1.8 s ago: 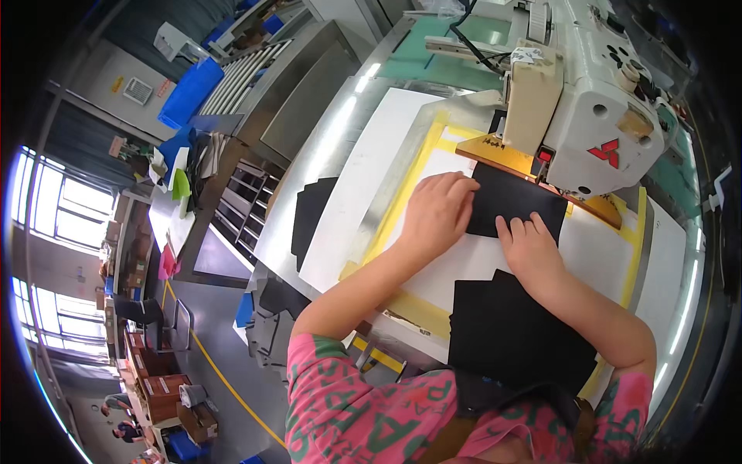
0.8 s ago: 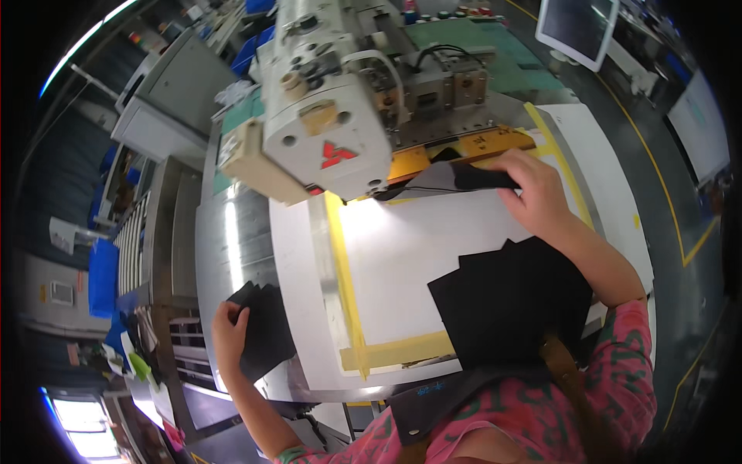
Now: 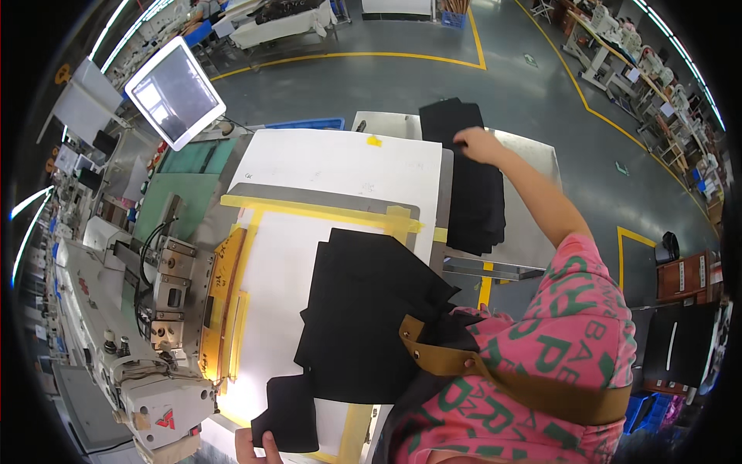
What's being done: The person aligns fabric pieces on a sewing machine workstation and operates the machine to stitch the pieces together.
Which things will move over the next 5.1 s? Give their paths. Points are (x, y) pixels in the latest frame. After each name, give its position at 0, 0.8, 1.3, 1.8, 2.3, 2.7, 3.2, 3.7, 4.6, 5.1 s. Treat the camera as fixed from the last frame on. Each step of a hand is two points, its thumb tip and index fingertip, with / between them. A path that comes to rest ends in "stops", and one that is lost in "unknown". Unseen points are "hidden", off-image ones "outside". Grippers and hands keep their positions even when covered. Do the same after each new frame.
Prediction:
small black fabric piece: (288, 415) (277, 422) (257, 418) (242, 349) (238, 335) (235, 333) (239, 330) (238, 333) (241, 333) (237, 326)
left hand: (244, 434)/(233, 426) (255, 418)/(260, 418) (234, 408)/(229, 409) (256, 409)/(247, 407) (279, 353)/(241, 343) (277, 354)/(239, 343) (280, 358)/(245, 345) (282, 357)/(245, 351) (281, 359)/(246, 351) (267, 357)/(249, 354)
right hand: (460, 150)/(455, 141) (292, 383)/(282, 397) (277, 386)/(265, 395) (264, 314)/(247, 316) (273, 333)/(241, 313) (271, 329)/(240, 307) (283, 334)/(248, 311) (284, 333)/(249, 309) (283, 336)/(253, 310) (329, 331)/(310, 326)

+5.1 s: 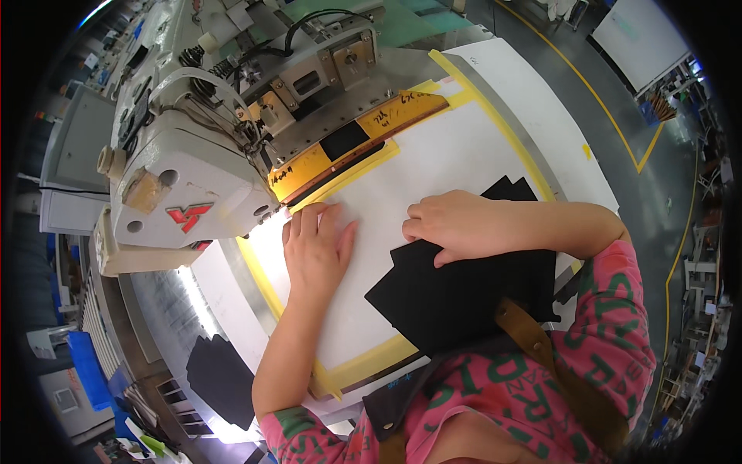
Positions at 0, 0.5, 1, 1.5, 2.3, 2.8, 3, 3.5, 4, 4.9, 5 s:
notched black fabric panel: (458, 290) (455, 290) (453, 292) (366, 224) (365, 218) (362, 212) (361, 217) (358, 221) stops
left hand: (349, 224)/(337, 207) (385, 268)/(369, 246) (391, 271)/(380, 257) (357, 238)/(336, 208) (355, 232)/(327, 199) (359, 235)/(326, 200) (361, 235)/(326, 201) (366, 238)/(327, 202) (364, 238)/(326, 202) (360, 239)/(322, 207) (358, 238)/(320, 208)
right hand: (436, 255)/(422, 235) (400, 248)/(395, 240) (406, 249)/(404, 243) (340, 184)/(342, 176) (338, 177)/(340, 163) (376, 156)/(376, 146) (363, 208)/(345, 186) (368, 207)/(347, 183) stops

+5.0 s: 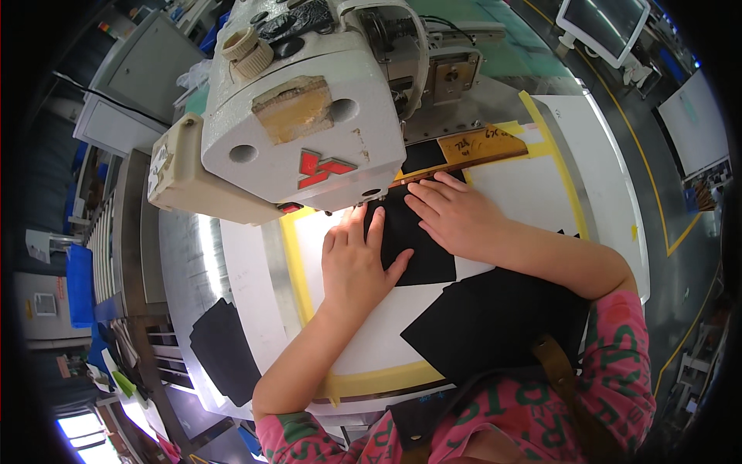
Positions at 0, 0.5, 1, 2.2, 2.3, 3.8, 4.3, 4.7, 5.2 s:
notched black fabric panel: (406, 235) (400, 237) (402, 238) (384, 254) (384, 253) (444, 235) (552, 204) (711, 221) (622, 322)
stack of black fabric panels: (493, 324) (493, 324) (493, 324) (493, 324) (493, 324) (493, 324) (493, 324) (493, 324) (577, 298)
right hand: (423, 223)/(411, 196) (431, 230)/(421, 200) (446, 233)/(435, 199) (458, 246)/(446, 212) (459, 245)/(448, 212) (454, 281)/(448, 272) (561, 195)/(553, 171) unknown

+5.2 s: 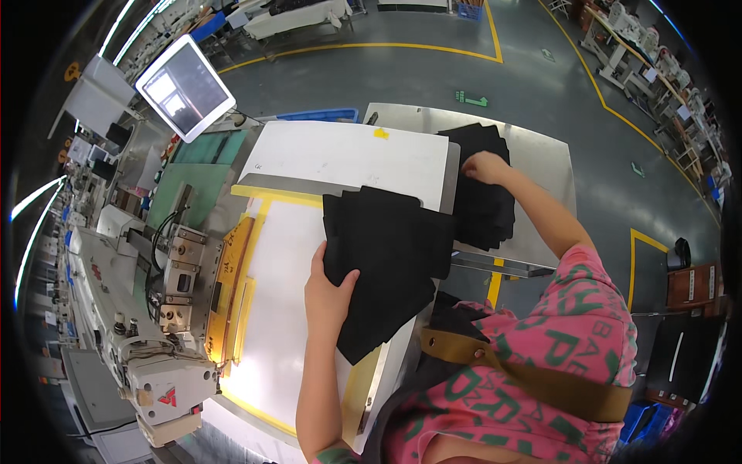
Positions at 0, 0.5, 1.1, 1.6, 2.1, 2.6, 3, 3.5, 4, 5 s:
notched black fabric panel: (481, 186) (476, 213) hidden hidden hidden hidden hidden hidden hidden hidden
stack of black fabric panels: (380, 264) (341, 385) (338, 379) (347, 381) stops
notched black fabric panel: hidden (412, 235) (372, 283) (340, 390) (351, 381) stops
small black fabric piece: outside outside outside outside outside (250, 398) (243, 336) (240, 324) stops
left hand: (357, 272)/(319, 240) (324, 408)/(288, 383) (298, 397)/(265, 388) outside outside (265, 419)/(259, 417) (281, 363)/(261, 354) (284, 342)/(248, 332) (279, 335)/(243, 329) unknown
right hand: (468, 172)/(464, 171) (375, 187)/(362, 171) (348, 291)/(340, 300) (312, 385)/(304, 392) (287, 400)/(269, 421) (267, 351)/(260, 357) (265, 295)/(253, 295) (274, 310)/(253, 304) (280, 320)/(252, 302) (283, 326)/(255, 301)

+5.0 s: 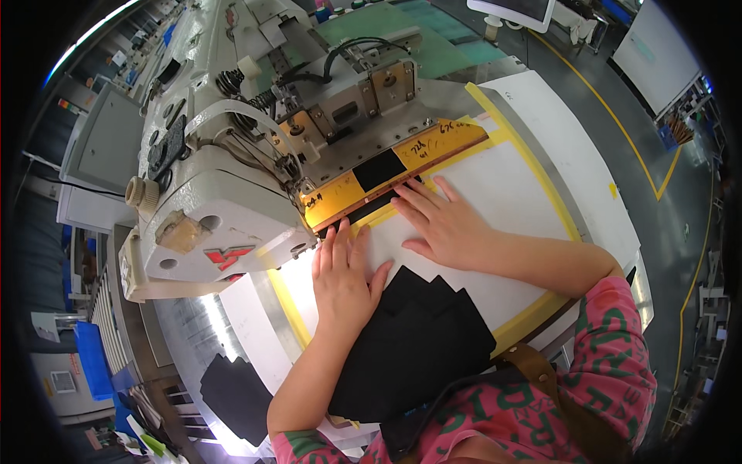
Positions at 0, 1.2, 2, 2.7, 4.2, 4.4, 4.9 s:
notched black fabric panel: (412, 346) (412, 346) (395, 265) (404, 244) (394, 246) stops
right hand: (405, 245)/(400, 198) (410, 260)/(408, 229) (388, 214)/(384, 205) (391, 195)/(390, 186) (425, 226)/(414, 192) (425, 241)/(409, 205) (400, 240)/(387, 205)

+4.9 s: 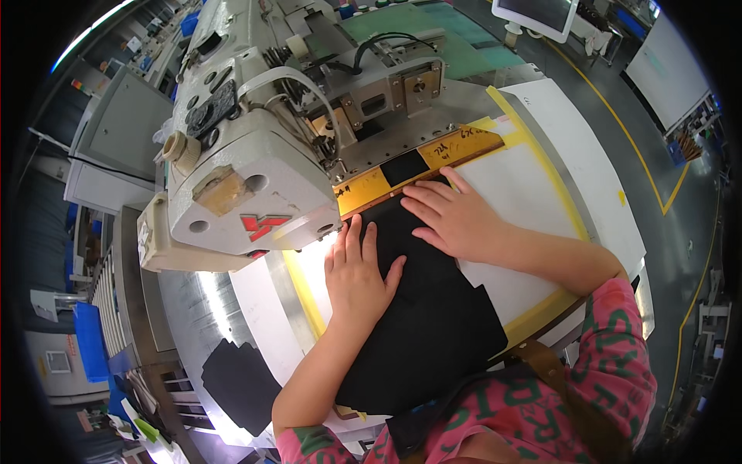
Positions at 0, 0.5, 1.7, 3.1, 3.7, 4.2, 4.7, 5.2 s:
left hand: (398, 257)/(370, 223) (405, 262)/(374, 224) (404, 261)/(373, 224) (394, 265)/(369, 227) (392, 261)/(363, 230) (391, 258)/(363, 231) (446, 246)/(426, 208) (442, 247)/(428, 208)
right hand: (418, 235)/(408, 201) (417, 240)/(402, 205) (415, 236)/(403, 204) (416, 241)/(399, 208) (425, 238)/(411, 207) (447, 232)/(431, 202) (457, 232)/(441, 201) (459, 231)/(443, 202)

